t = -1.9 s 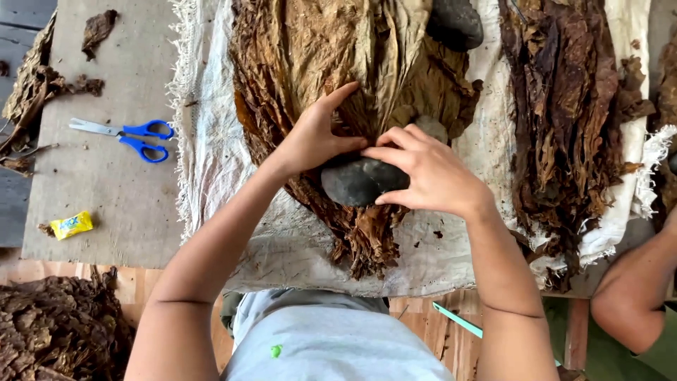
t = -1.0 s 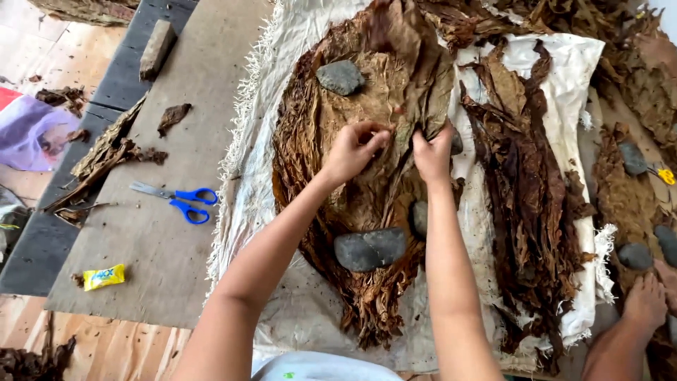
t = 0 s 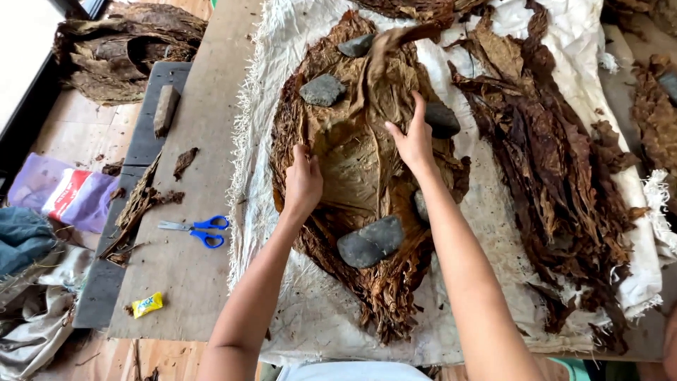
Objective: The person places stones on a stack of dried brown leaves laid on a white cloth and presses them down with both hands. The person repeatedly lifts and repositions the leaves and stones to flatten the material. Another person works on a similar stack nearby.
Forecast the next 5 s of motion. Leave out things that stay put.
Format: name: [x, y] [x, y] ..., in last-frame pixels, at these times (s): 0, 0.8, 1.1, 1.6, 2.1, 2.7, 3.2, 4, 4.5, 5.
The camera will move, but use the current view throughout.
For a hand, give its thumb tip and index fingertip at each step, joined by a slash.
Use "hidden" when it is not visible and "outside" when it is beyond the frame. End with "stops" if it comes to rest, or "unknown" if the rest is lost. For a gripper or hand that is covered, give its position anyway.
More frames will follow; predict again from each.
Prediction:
rough grey angular stone: [322, 90] [322, 90] [322, 90] [322, 90] [322, 90] [322, 90] [322, 90] [303, 72] [305, 129] [300, 138]
large tan dried leaf: [365, 148] [360, 149] [360, 147] [361, 148] [352, 146] [354, 156] [357, 157] [363, 142] [357, 150] [373, 145]
left hand: [314, 161]/[312, 154] [310, 173]/[318, 141] [332, 137]/[315, 135] [314, 115]/[307, 115] [307, 128]/[295, 120] [318, 216]/[323, 214] [319, 221]/[320, 220] [322, 72]/[301, 67] [318, 141]/[303, 122] [371, 139]/[364, 116]
right hand: [390, 119]/[416, 89] [317, 191]/[324, 142] [315, 204]/[324, 146] [314, 187]/[323, 139] [314, 181]/[318, 138] [309, 180]/[313, 142] [295, 175]/[301, 138] [297, 178]/[298, 136] [299, 170]/[314, 150] [381, 116]/[395, 110]

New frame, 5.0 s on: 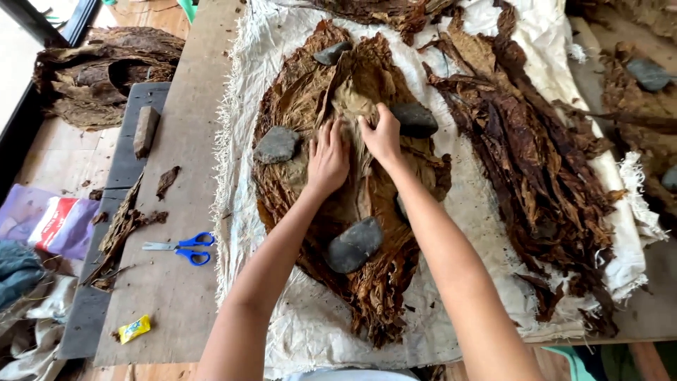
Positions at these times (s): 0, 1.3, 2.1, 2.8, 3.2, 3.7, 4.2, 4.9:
small round grey-brown stone: [403, 205] [403, 205] [414, 221] [399, 173] [400, 171] [405, 173] stops
large tan dried leaf: [351, 148] [345, 142] [339, 156] [342, 144] stops
left hand: [348, 143]/[340, 120] [391, 185]/[399, 167] [404, 235]/[411, 204] [390, 197]/[407, 160] [403, 195]/[406, 160] [419, 199]/[403, 163] [419, 182]/[408, 154] [403, 185]/[412, 159]
right hand: [356, 119]/[370, 111] [404, 155]/[400, 139] [410, 163]/[408, 138] [415, 170]/[405, 144] [420, 162]/[402, 144] [407, 148]/[400, 146] [416, 148]/[404, 145] [416, 150]/[403, 144]

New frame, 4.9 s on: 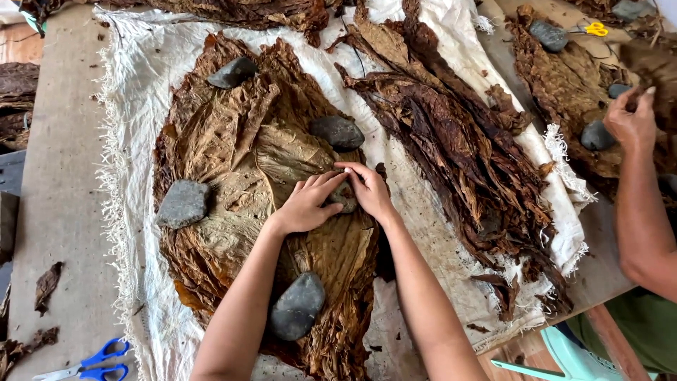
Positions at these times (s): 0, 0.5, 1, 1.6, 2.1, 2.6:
left hand: [342, 211]/[345, 178] [342, 210]/[346, 178] [342, 206]/[346, 178] [259, 87]/[243, 101] [225, 88]/[220, 82] [200, 114]/[185, 119]
right hand: [348, 167]/[332, 163] [347, 167]/[332, 163] [346, 167]/[331, 164] [298, 118]/[308, 103] [254, 108]/[258, 97] [275, 109]/[291, 110]

